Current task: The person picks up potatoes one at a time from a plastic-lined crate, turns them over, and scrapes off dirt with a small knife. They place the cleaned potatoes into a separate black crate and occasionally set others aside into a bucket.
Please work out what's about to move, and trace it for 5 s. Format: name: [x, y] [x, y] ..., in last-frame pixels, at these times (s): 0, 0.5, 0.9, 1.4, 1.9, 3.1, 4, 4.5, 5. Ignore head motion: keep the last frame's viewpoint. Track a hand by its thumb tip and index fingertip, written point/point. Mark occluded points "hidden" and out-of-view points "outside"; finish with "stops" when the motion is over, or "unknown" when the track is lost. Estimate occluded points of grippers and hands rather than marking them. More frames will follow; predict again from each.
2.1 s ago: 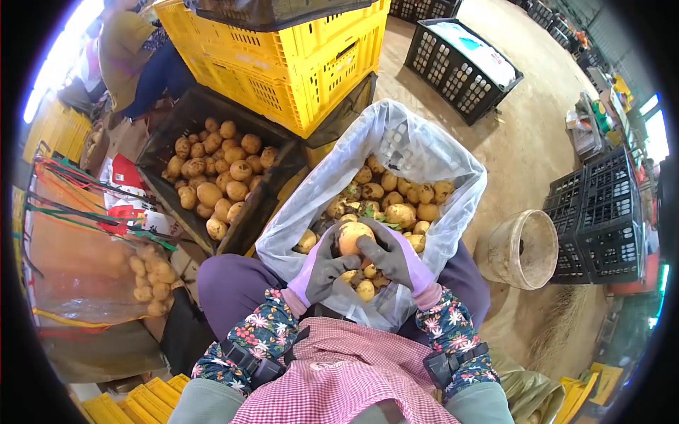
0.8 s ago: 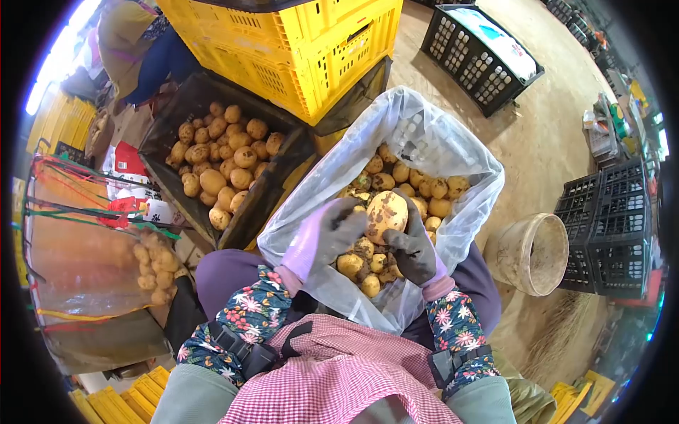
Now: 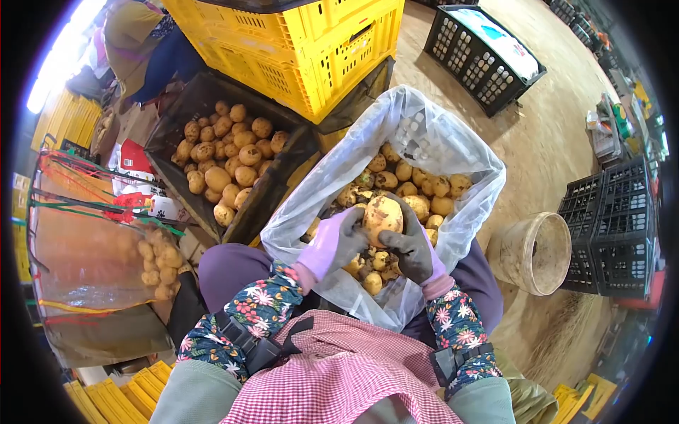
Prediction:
oval yellow potato with dirt patches: [383, 220] [378, 226] [383, 222] [272, 165] hidden hidden hidden hidden hidden
large oblong potato: hidden hidden hidden hidden hidden [389, 167] [376, 222] [356, 235] [251, 152]
left hand: [359, 229]/[363, 215] [354, 218]/[359, 212] [350, 214]/[350, 200] [256, 162]/[283, 167] [344, 251]/[358, 222] [357, 230]/[357, 208] [376, 256]/[353, 198] [354, 246]/[375, 218] [258, 150]/[249, 137]
right hand: [384, 234]/[385, 200] [377, 246]/[384, 200] [374, 245]/[384, 202] [397, 215]/[397, 210] [409, 205]/[420, 191] [386, 153]/[385, 154] [393, 209]/[390, 205] [383, 213]/[381, 188] [444, 181]/[437, 175]

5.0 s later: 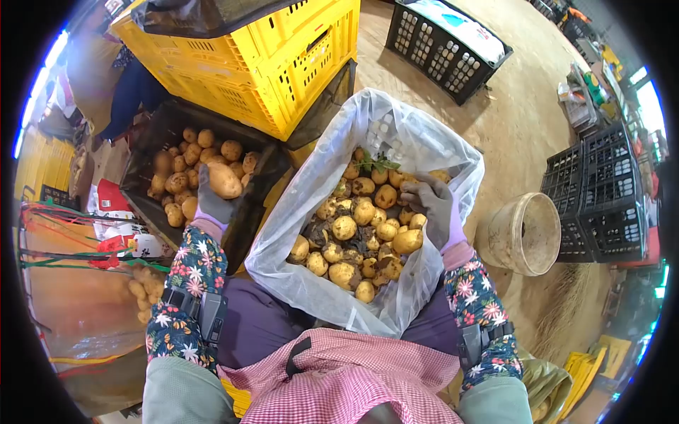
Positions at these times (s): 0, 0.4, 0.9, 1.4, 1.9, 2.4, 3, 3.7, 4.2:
oval yellow potato: hidden hidden [373, 232] [350, 247] [233, 189] hidden hidden hidden hidden
round yellow potato: hidden hidden hidden hidden hidden [364, 213] [304, 225] [253, 199] [270, 202]
left hand: [228, 176]/[218, 163] [248, 181]/[265, 180] [359, 256]/[349, 208] [361, 268]/[340, 225] [243, 203]/[241, 192] [297, 201]/[305, 192] [284, 207]/[304, 202] [238, 188]/[255, 178] [280, 208]/[264, 178]
right hand: [421, 183]/[414, 177] [366, 221]/[356, 200] [370, 252]/[367, 212] [364, 222]/[351, 237] [383, 209]/[384, 204] [363, 216]/[358, 201] [403, 240]/[400, 229] [359, 255]/[357, 238] [327, 262]/[335, 237]

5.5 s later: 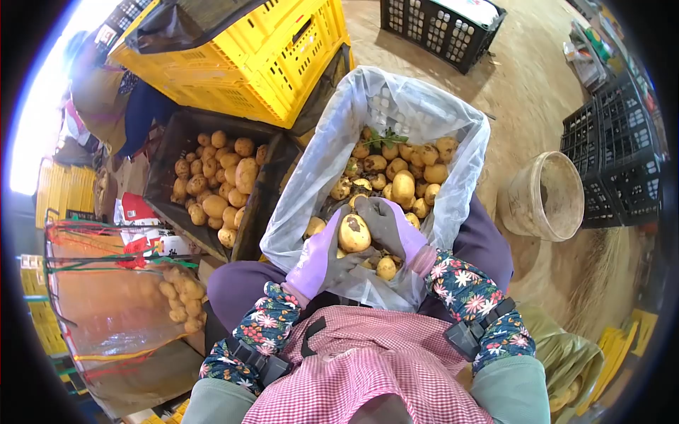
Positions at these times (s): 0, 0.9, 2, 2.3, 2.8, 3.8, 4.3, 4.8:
round yellow potato: hidden hidden [342, 265] [329, 253] [343, 253] hidden hidden hidden
small yellow potato: [354, 232] [342, 226] [352, 224] [325, 221] [345, 218] hidden hidden hidden
left hand: [367, 252]/[346, 206] [358, 246]/[340, 202] [329, 216]/[362, 211] [311, 228]/[335, 208] [361, 248]/[336, 198] unknown
right hand: [356, 204]/[357, 211] [351, 203]/[343, 216] [356, 200]/[361, 202] [359, 186]/[352, 191] [360, 201]/[362, 207] unknown

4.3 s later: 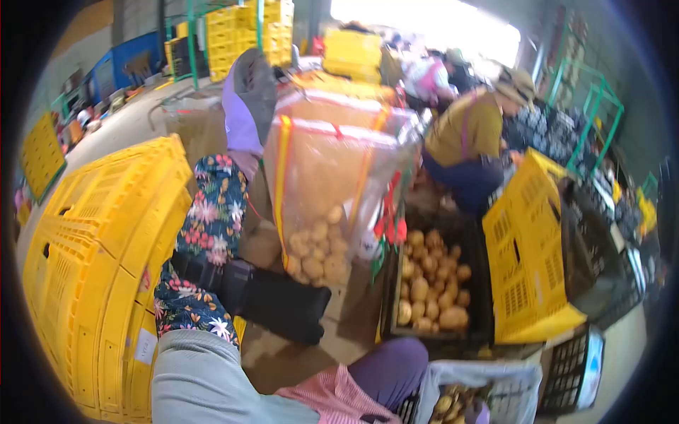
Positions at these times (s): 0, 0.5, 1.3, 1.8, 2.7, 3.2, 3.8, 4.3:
yellow potato: hidden hidden hidden hidden [470, 416] [479, 397] [474, 410] [480, 405]
left hand: [262, 66]/[262, 52] [508, 369]/[510, 367] [492, 385]/[500, 381] [497, 355]/[494, 354] [459, 421]/[484, 402] [483, 378]/[487, 391] [489, 396]/[493, 399] [484, 394]/[485, 402]
right hand: [468, 403]/[474, 398] [460, 423]/[458, 422] outside [450, 419]/[454, 419] [471, 415]/[485, 402] [488, 405]/[501, 393] [489, 405]/[487, 398] [474, 411]/[489, 396]

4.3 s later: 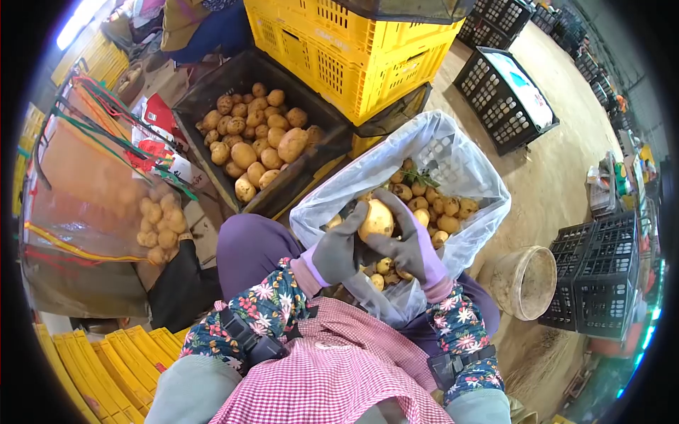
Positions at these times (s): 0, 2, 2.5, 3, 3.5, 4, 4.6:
yellow potato with dark spots: hidden hidden [377, 213] [385, 234] [382, 225] [367, 210] [384, 225]
left hand: [360, 206]/[386, 207] [337, 149]/[342, 149] [380, 217]/[382, 203] [390, 258]/[387, 211] [391, 253]/[375, 189] [374, 224]/[373, 195] [370, 202]/[396, 215]
right hand: [372, 234]/[379, 199] [341, 214]/[343, 207] [404, 213]/[392, 194] [393, 231]/[402, 211] [403, 206]/[389, 217] [406, 209]/[398, 204] [392, 220]/[395, 201]

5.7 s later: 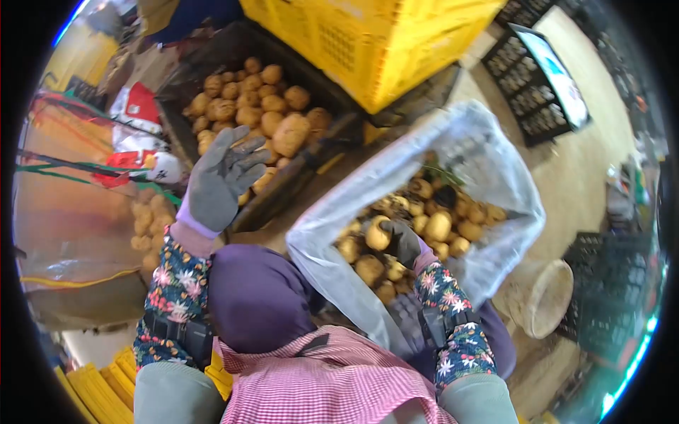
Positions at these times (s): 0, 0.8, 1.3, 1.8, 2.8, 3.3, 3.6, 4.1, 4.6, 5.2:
oval speckled potato: [378, 233] [396, 244] [378, 255] [380, 263] [362, 289] [300, 204] [263, 121] [263, 121] hidden hidden
round yellow potato: hidden hidden hidden hidden hidden hidden hidden [394, 195] [415, 268] [420, 271]
left hand: [224, 138]/[247, 135] [383, 249]/[415, 247] [372, 242]/[405, 255] [402, 286]/[415, 256] [380, 297]/[409, 289] [268, 201]/[296, 210] [302, 148]/[320, 147] [366, 175]/[379, 175] [423, 293]/[423, 245] [412, 296]/[415, 248]
right hand: [379, 234]/[376, 222] [439, 271]/[445, 238] [410, 293]/[415, 263] [422, 286]/[430, 259] [385, 322]/[393, 298] [424, 276]/[413, 263] [401, 238]/[402, 230] [391, 200]/[389, 189] [443, 255]/[423, 258] [451, 258]/[431, 248]

